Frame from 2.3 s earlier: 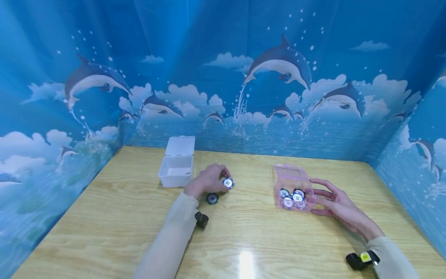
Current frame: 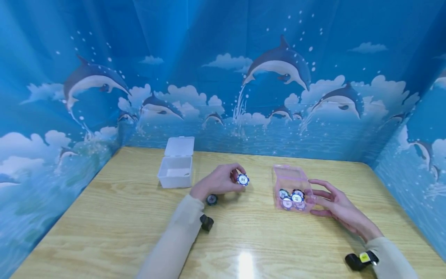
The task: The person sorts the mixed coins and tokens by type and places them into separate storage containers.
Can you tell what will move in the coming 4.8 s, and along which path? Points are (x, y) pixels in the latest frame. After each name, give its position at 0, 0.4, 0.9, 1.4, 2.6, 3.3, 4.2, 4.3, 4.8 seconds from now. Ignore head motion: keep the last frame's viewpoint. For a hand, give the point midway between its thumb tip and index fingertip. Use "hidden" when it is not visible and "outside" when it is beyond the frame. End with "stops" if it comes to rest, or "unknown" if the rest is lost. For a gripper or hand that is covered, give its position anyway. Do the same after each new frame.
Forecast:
blue and white poker chip: (242, 180) (251, 181) (260, 184) (269, 187) (285, 186) (284, 192) stops
left hand: (245, 183) (252, 184) (261, 188) (270, 190) (287, 189) (287, 188) (278, 185) (276, 186) (266, 184)

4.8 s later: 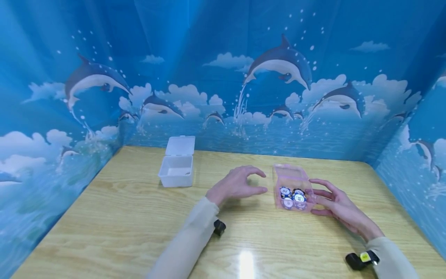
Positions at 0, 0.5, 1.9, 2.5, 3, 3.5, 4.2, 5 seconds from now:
green and white poker chip: (212, 198) (212, 198) (212, 198) (212, 198) (212, 197) (212, 198) (215, 200) (230, 185)
left hand: (266, 183) (256, 183) (220, 182) (212, 202) (212, 200) (212, 201) (215, 202) (231, 188)

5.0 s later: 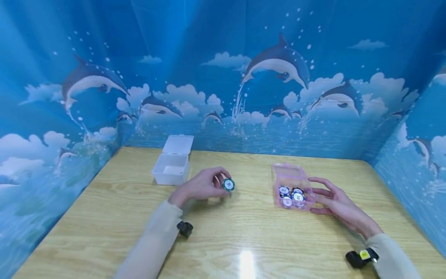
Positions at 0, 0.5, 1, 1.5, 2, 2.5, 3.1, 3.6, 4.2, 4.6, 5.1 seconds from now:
green and white poker chip: (229, 184) (250, 184) (265, 187) (272, 186) (279, 184) (282, 185) stops
left hand: (230, 188) (250, 187) (265, 190) (273, 190) (281, 188) (284, 189) (284, 190) (284, 189) (268, 188) (253, 187) (239, 187)

